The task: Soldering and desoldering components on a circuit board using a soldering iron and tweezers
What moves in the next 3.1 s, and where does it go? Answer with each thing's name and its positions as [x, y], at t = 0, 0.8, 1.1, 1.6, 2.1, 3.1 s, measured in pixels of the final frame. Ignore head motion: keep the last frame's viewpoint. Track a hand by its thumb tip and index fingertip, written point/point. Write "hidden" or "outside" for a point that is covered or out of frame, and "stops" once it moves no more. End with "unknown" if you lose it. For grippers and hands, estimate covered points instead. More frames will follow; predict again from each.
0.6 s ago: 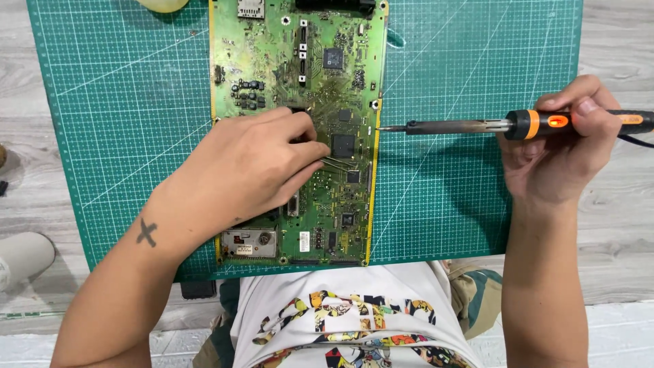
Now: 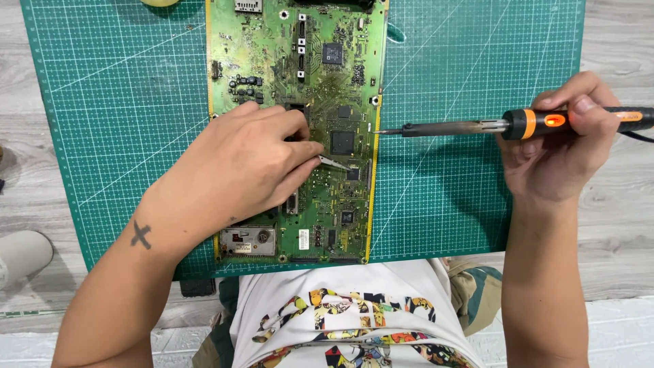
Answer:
orange and black soldering iron: [521, 125] [492, 138] stops
metal tweezers: [330, 163] [332, 160] [331, 159] [331, 159] [330, 158] [311, 141]
left hand: [317, 162]/[314, 151] [317, 155]/[298, 155] [316, 154]/[294, 157] [314, 154]/[293, 157] [315, 153]/[293, 156] [295, 141]/[285, 137]
right hand: [574, 103]/[545, 117] [515, 113]/[494, 125] stops

